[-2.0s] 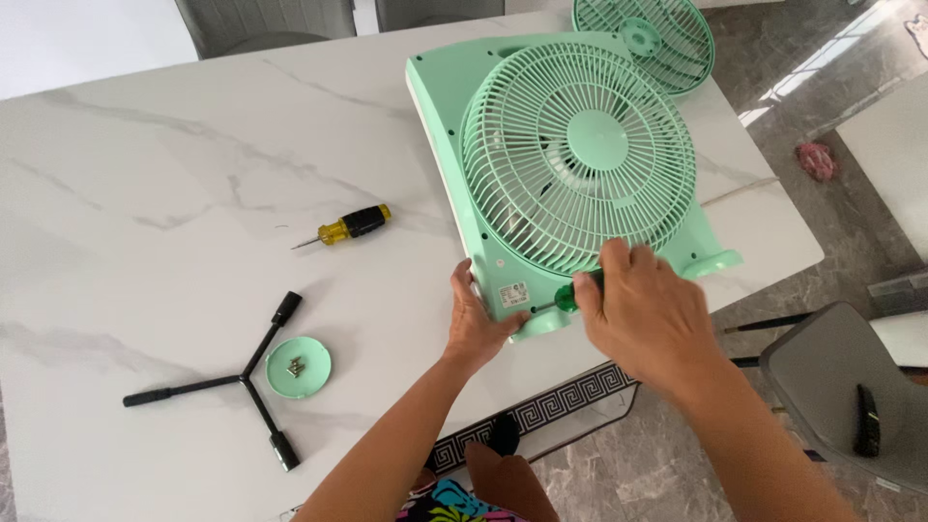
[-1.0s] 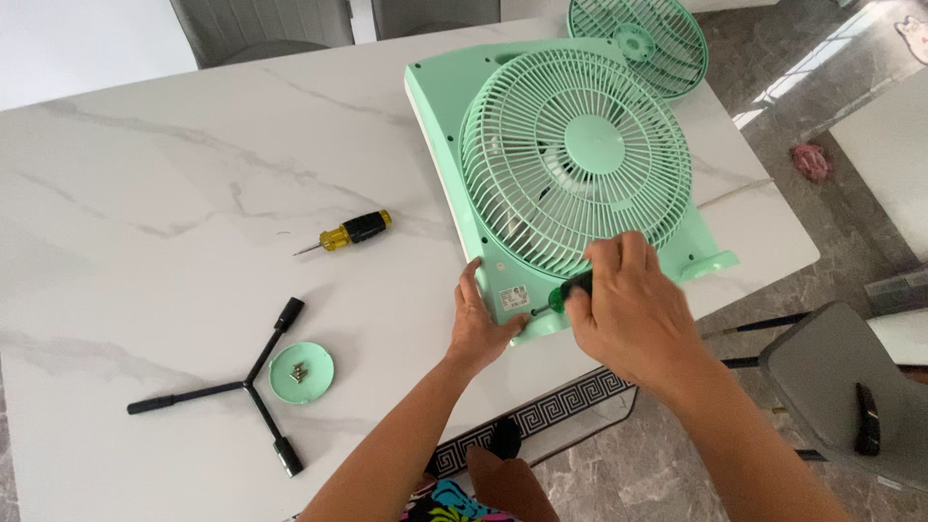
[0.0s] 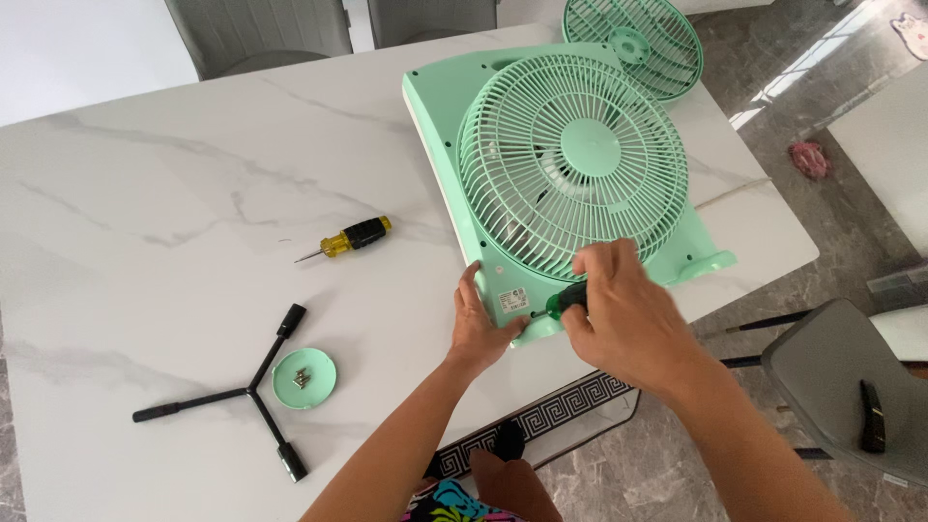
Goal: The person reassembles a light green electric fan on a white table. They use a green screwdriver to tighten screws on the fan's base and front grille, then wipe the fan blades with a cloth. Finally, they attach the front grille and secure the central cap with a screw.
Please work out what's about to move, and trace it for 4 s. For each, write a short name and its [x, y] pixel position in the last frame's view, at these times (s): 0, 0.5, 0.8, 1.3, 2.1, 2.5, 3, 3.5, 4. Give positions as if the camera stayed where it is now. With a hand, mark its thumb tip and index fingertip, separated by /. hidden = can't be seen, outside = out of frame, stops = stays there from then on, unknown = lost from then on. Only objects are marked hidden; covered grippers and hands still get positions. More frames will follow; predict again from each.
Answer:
green and black screwdriver: [568, 297] [572, 292] [557, 295] [557, 295] [568, 300] [565, 298] [568, 298] [583, 251] [579, 251]
right hand: [573, 306]/[586, 269] [577, 297]/[592, 266] [556, 276]/[590, 266] [555, 283]/[590, 275] [562, 272]/[606, 287] [565, 300]/[572, 270] [555, 305]/[590, 289] [587, 234]/[630, 218] [596, 236]/[618, 229]

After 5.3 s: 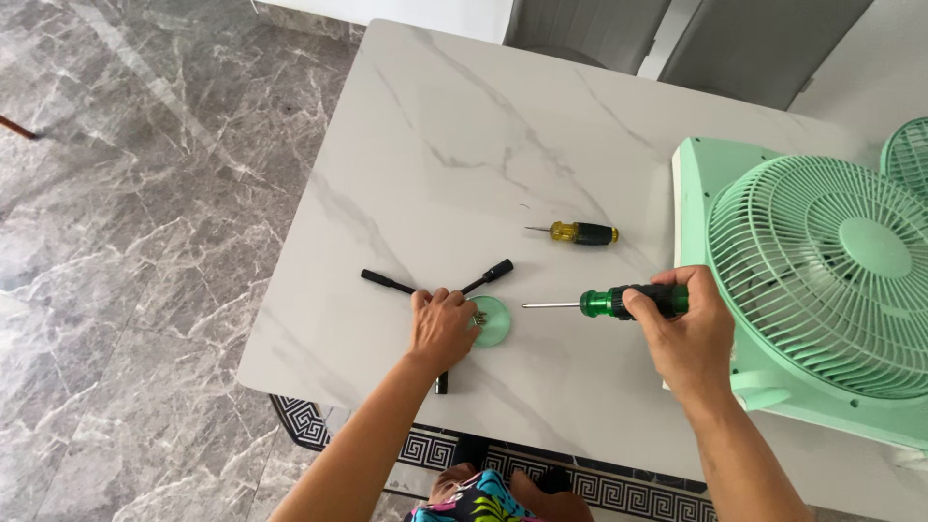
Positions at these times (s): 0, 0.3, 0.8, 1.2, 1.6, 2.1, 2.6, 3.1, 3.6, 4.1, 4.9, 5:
green and black screwdriver: [615, 302] [620, 307] [734, 334] outside outside outside outside outside outside outside outside outside
small metal screw: hidden hidden [553, 279] [885, 376] outside outside outside outside outside outside outside outside
left hand: [475, 329]/[472, 315] [469, 319]/[464, 323] [542, 290]/[548, 279] [874, 372]/[884, 366] outside outside outside outside outside outside [846, 390]/[772, 392] [838, 388]/[763, 390]
right hand: [628, 292]/[656, 286] [631, 299]/[657, 293] [756, 336]/[792, 329] outside outside outside outside outside outside outside outside outside

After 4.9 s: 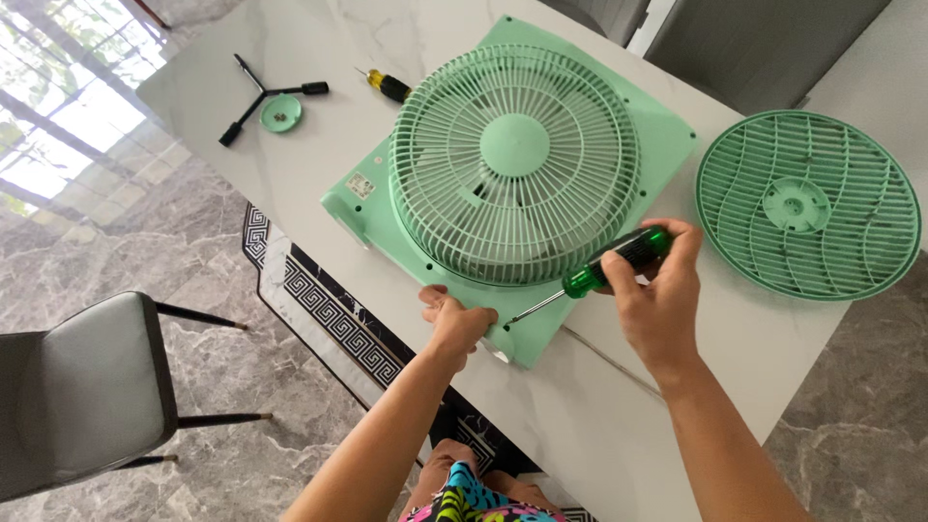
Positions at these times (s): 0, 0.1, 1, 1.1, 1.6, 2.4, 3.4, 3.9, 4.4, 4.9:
green and black screwdriver: [600, 270] [595, 271] [534, 284] [532, 285] [532, 295] [519, 305] [545, 294] [552, 289] [539, 303] [534, 305]
left hand: [496, 311]/[445, 293] [496, 311]/[444, 290] [500, 312]/[449, 286] [500, 314]/[450, 287] [501, 317]/[450, 287] [497, 319]/[446, 291] [515, 329]/[501, 312] [519, 332]/[512, 325] [516, 335]/[517, 327] [507, 330]/[507, 335]
right hand: [608, 256]/[644, 228] [601, 258]/[638, 228] [517, 302]/[538, 255] [515, 307]/[536, 259] [524, 320]/[529, 272] [523, 332]/[500, 289] [544, 316]/[539, 271] [550, 310]/[545, 266] [538, 325]/[530, 282] [536, 326]/[534, 282]

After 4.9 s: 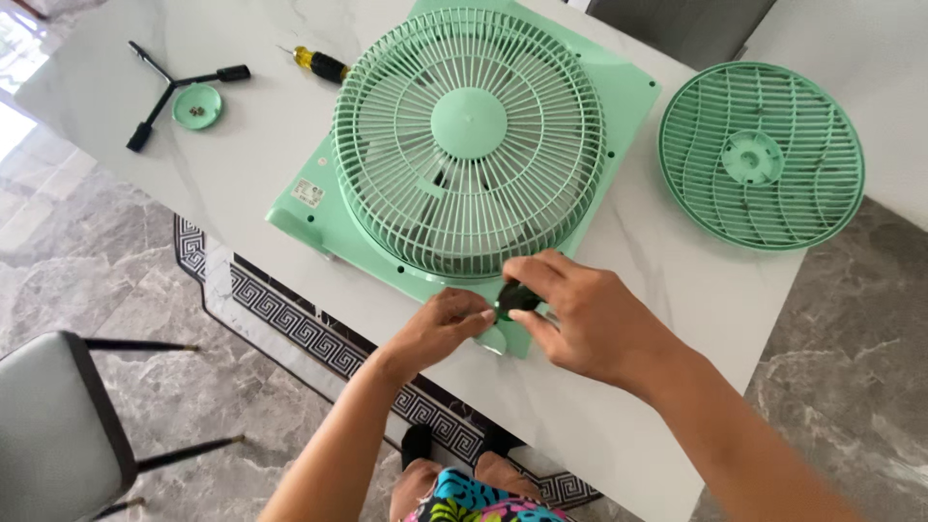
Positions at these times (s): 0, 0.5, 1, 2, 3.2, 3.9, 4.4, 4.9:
green and black screwdriver: [515, 299] [491, 304] [466, 331] [472, 326] [460, 325] [457, 322] [458, 325] [445, 328]
left hand: [487, 318]/[488, 322] [486, 335]/[489, 289] [486, 344]/[495, 300] [489, 348]/[487, 295] [488, 344]/[478, 311] [490, 344]/[481, 317] [493, 343]/[482, 304] [481, 354]/[469, 300]
right hand: [520, 321]/[511, 274] [466, 308]/[517, 290] [476, 312]/[500, 305] [475, 316]/[508, 296] [462, 333]/[488, 304] [471, 326]/[482, 300] [456, 319]/[495, 300] [436, 312]/[481, 316]

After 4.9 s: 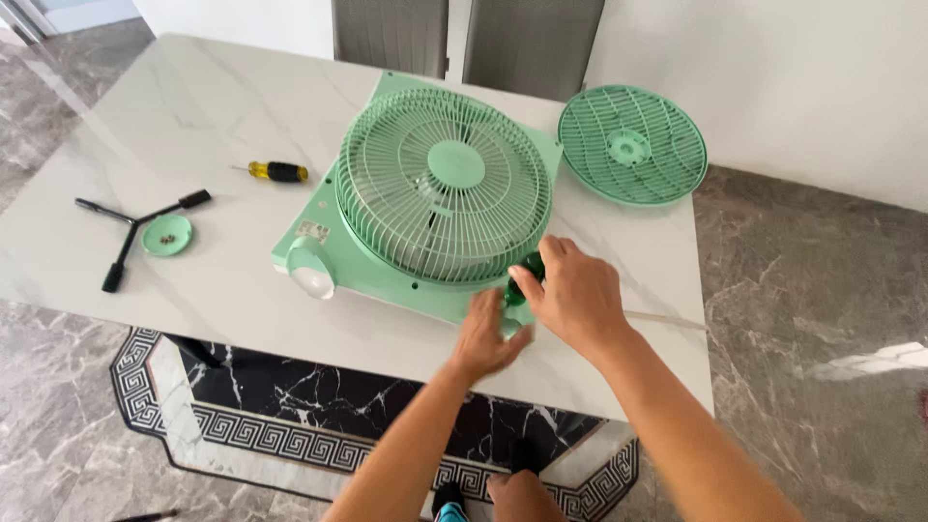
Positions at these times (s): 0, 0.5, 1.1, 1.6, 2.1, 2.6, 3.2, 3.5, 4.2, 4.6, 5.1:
green and black screwdriver: [522, 281] [534, 282] [526, 274] [528, 276] [544, 268] [554, 242] [504, 227] [517, 217] [452, 170] [309, 152] [315, 187]
light green electric fan: [434, 206] [434, 206] [434, 206] [434, 206] [434, 206] [434, 206] [446, 215] [415, 189] [379, 174] [365, 167] [365, 167]
left hand: [528, 330]/[504, 289] [482, 308]/[467, 304] [488, 305]/[469, 304] [487, 306]/[470, 301] [490, 305]/[476, 300] [496, 306]/[479, 304] [287, 213]/[279, 216] [316, 242]/[329, 226] [352, 265]/[352, 252] stops
right hand: [513, 271]/[547, 261] [537, 279]/[562, 258] [535, 275]/[546, 247] [526, 253]/[563, 262] [542, 239]/[574, 230] [517, 196]/[534, 203] [469, 252]/[497, 214] [485, 238]/[511, 221] [433, 134]/[453, 140] [303, 136]/[323, 115] [306, 182]/[327, 160]

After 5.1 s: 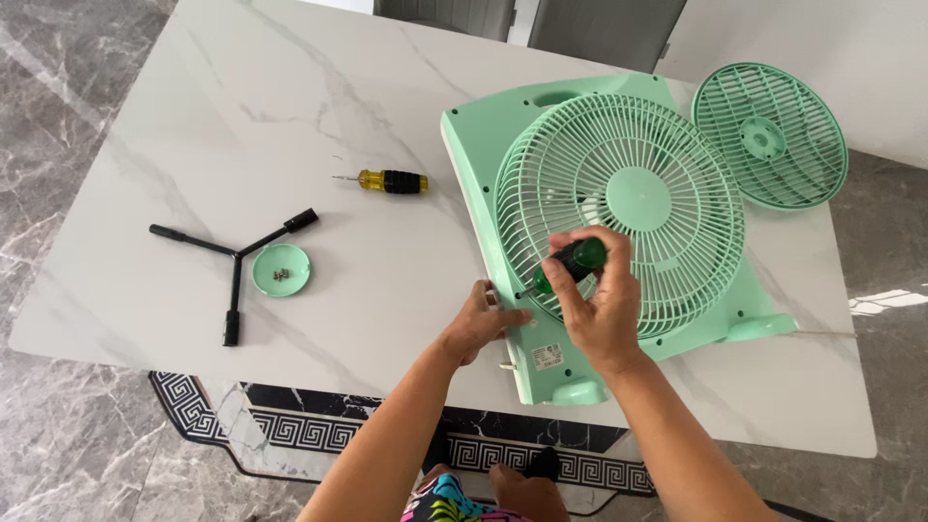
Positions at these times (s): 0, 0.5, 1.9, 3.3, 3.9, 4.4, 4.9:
green and black screwdriver: [563, 268] [550, 278] [594, 310] [483, 204] [479, 205] [466, 196] [475, 191]
light green electric fan: [606, 235] [606, 235] [606, 245] [592, 200] stops
left hand: [531, 316]/[498, 285] [531, 315]/[500, 285] [484, 270]/[437, 246] [491, 268]/[477, 201] [474, 260]/[484, 236] [477, 251]/[484, 235] [486, 251]/[490, 233]
right hand: [548, 260]/[577, 234] [531, 282]/[551, 255] [576, 312]/[598, 289] [470, 218]/[485, 189] [466, 213]/[486, 191] [462, 204]/[483, 181] [454, 195]/[491, 172]

